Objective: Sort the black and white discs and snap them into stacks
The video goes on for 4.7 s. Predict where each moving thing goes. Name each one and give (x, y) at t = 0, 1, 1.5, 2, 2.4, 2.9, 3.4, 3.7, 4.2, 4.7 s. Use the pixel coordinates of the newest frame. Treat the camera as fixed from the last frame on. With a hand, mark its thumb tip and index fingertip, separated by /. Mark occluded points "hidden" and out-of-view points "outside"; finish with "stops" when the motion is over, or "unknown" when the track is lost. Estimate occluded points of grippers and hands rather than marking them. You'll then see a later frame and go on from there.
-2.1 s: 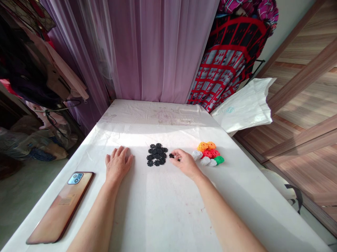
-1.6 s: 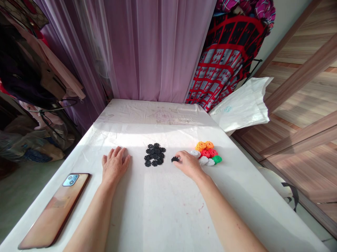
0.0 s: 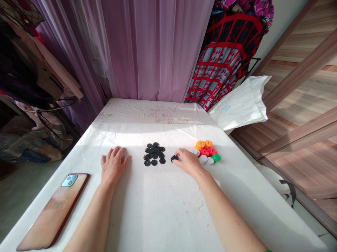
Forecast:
black disc: (162, 161) (163, 165) (161, 170) (160, 168) (168, 164) (174, 158) (174, 159) (174, 159) (174, 159) hidden
right hand: (176, 160)/(175, 157) (163, 169)/(164, 166) (163, 175)/(162, 171) (160, 172)/(161, 166) (168, 166)/(168, 162) (175, 160)/(176, 156) (181, 163)/(177, 160) (175, 163)/(173, 152) (169, 160)/(168, 153) (164, 156)/(163, 152)

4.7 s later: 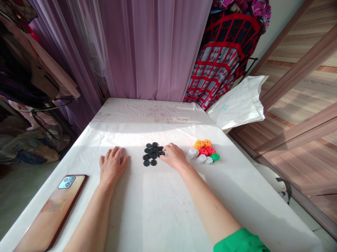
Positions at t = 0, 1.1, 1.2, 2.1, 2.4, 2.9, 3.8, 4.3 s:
black disc: (162, 153) (172, 157) hidden hidden hidden hidden hidden hidden
black disc: hidden (160, 155) (160, 155) (175, 157) (174, 158) (173, 159) (173, 159) hidden
black disc: (161, 148) (161, 148) (161, 148) (161, 148) (161, 148) (161, 148) (164, 148) (174, 158)
right hand: (163, 156)/(163, 152) (167, 157)/(166, 154) (160, 158)/(162, 156) (177, 159)/(177, 156) (176, 160)/(175, 156) (180, 160)/(177, 162) (165, 151)/(165, 148) (176, 160)/(173, 153)

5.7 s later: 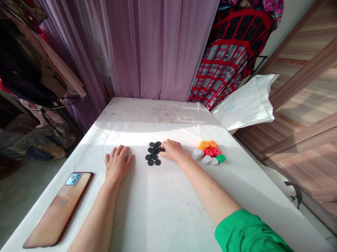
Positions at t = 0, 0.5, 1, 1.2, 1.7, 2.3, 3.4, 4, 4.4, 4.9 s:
black disc: (162, 149) (179, 157) (177, 159) (177, 159) (177, 159) hidden hidden hidden hidden hidden
black disc: (158, 143) (158, 143) (158, 143) (158, 143) (160, 144) (178, 156) (177, 159) hidden hidden hidden
black disc: hidden (162, 149) (162, 149) (162, 149) (162, 149) (162, 149) (176, 147) (177, 158) stops
right hand: (162, 152)/(162, 149) (181, 159)/(179, 156) (178, 154)/(175, 151) (166, 147)/(161, 141) (160, 147)/(160, 144) (179, 159)/(178, 156) (177, 150)/(175, 147) (182, 156)/(179, 151) (163, 145)/(159, 140) (162, 149)/(161, 145)

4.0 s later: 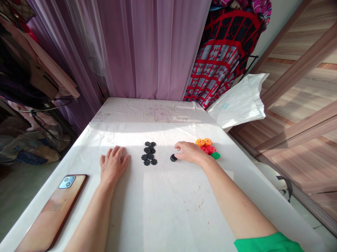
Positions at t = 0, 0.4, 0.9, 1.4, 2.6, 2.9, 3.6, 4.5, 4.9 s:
black disc: (153, 144) (153, 144) (158, 146) (175, 155) (174, 157) (174, 158) hidden hidden hidden
black disc: (147, 143) (147, 143) (147, 143) (147, 143) (147, 143) (171, 148) (174, 157) (174, 157) hidden
right hand: (178, 155)/(175, 150) (159, 145)/(155, 140) (158, 149)/(157, 144) (176, 158)/(176, 154) (147, 145)/(148, 142) (172, 151)/(170, 145) (181, 158)/(178, 154) (181, 163)/(177, 166) (168, 153)/(162, 152)

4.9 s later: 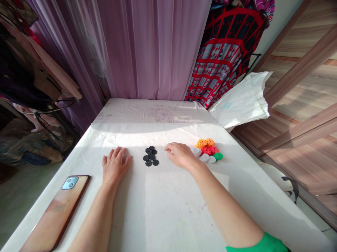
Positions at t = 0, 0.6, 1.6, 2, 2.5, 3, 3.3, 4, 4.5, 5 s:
black disc: (152, 148) (152, 149) (176, 157) (176, 157) (176, 157) (175, 158) (175, 157) (175, 158) (175, 158) hidden
black disc: (154, 152) (154, 152) (154, 152) (154, 152) (154, 152) (154, 152) (154, 152) (154, 151) (178, 151) (177, 155)
right hand: (170, 153)/(164, 152) (153, 152)/(153, 148) (179, 159)/(176, 153) (177, 162)/(174, 152) (177, 161)/(175, 157) (176, 161)/(175, 159) (175, 161)/(175, 159) (155, 155)/(152, 151) (180, 155)/(177, 150) (183, 158)/(179, 153)

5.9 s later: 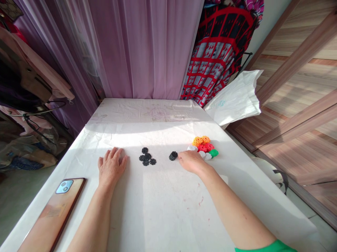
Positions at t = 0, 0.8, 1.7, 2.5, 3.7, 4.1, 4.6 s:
black disc: (153, 162) (153, 162) (175, 152) (174, 154) hidden hidden hidden
black disc: (145, 162) (145, 162) (145, 162) (145, 162) (175, 153) stops
right hand: (183, 159)/(180, 163) (167, 151)/(164, 151) (177, 154)/(176, 146) (154, 164)/(152, 163) (176, 154)/(176, 152) (181, 150)/(176, 148) (147, 157)/(149, 154)

